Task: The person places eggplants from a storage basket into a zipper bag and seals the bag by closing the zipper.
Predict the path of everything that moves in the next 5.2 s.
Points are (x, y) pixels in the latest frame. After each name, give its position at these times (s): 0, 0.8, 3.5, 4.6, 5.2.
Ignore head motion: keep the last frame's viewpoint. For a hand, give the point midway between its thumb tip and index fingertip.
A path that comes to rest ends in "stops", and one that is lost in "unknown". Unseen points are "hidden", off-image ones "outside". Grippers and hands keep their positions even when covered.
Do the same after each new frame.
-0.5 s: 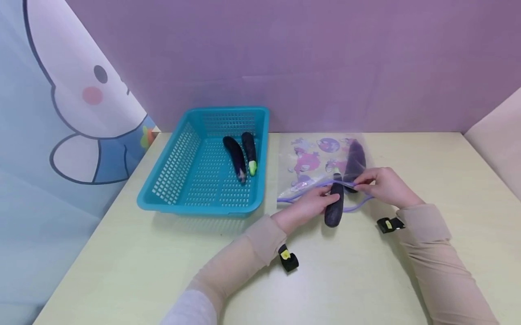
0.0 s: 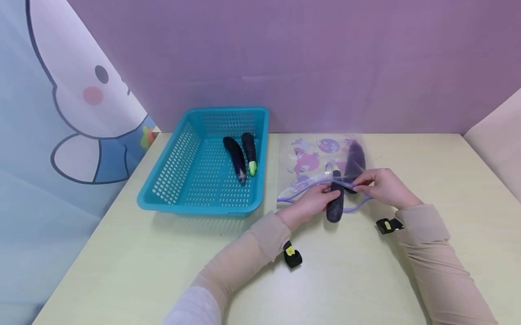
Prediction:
short dark purple eggplant: (335, 200) (338, 195) (340, 165) stops
left hand: (337, 188) (338, 185) (340, 166) (335, 167) (341, 171)

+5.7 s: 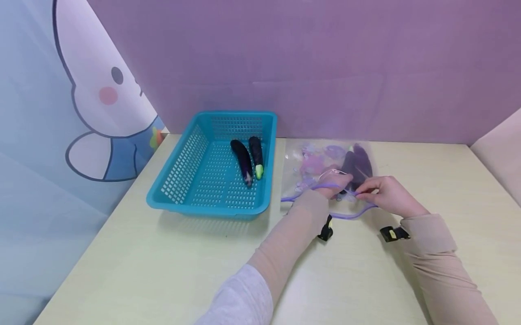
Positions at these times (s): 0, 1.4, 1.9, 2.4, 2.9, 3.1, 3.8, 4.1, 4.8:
left hand: (346, 173) (338, 176) (341, 194) (341, 202) (339, 217) (336, 221) (329, 226) (329, 224) (329, 206)

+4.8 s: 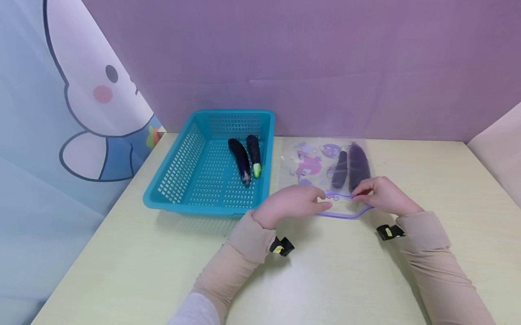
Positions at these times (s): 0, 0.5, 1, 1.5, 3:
left hand: (327, 204) (323, 190) (315, 167) (293, 140) (253, 127)

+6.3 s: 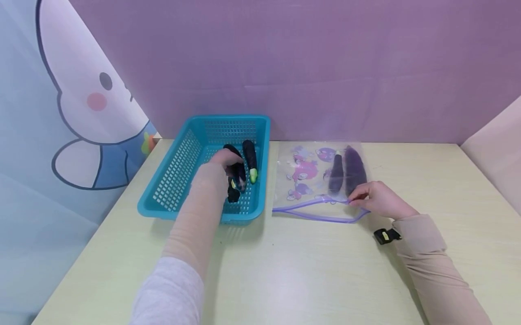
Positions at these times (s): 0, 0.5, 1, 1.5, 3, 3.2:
long curved eggplant: (238, 165) (237, 165) (236, 164) (235, 157) (242, 137) (244, 133)
left hand: (240, 162) (242, 163) (239, 163) (235, 156) (239, 132) (242, 128)

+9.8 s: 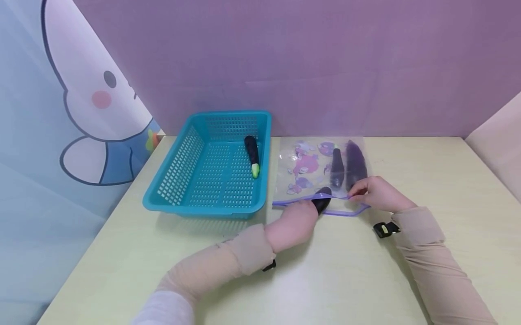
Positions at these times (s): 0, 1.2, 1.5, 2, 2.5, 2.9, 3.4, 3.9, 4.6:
long curved eggplant: (314, 209) (322, 191) (324, 187) (325, 184) (326, 181) (326, 180) (326, 179) (328, 178) (330, 171)
left hand: (305, 218) (319, 208) (320, 203) (321, 198) (323, 193) (324, 188) (325, 184) (327, 192) (329, 183)

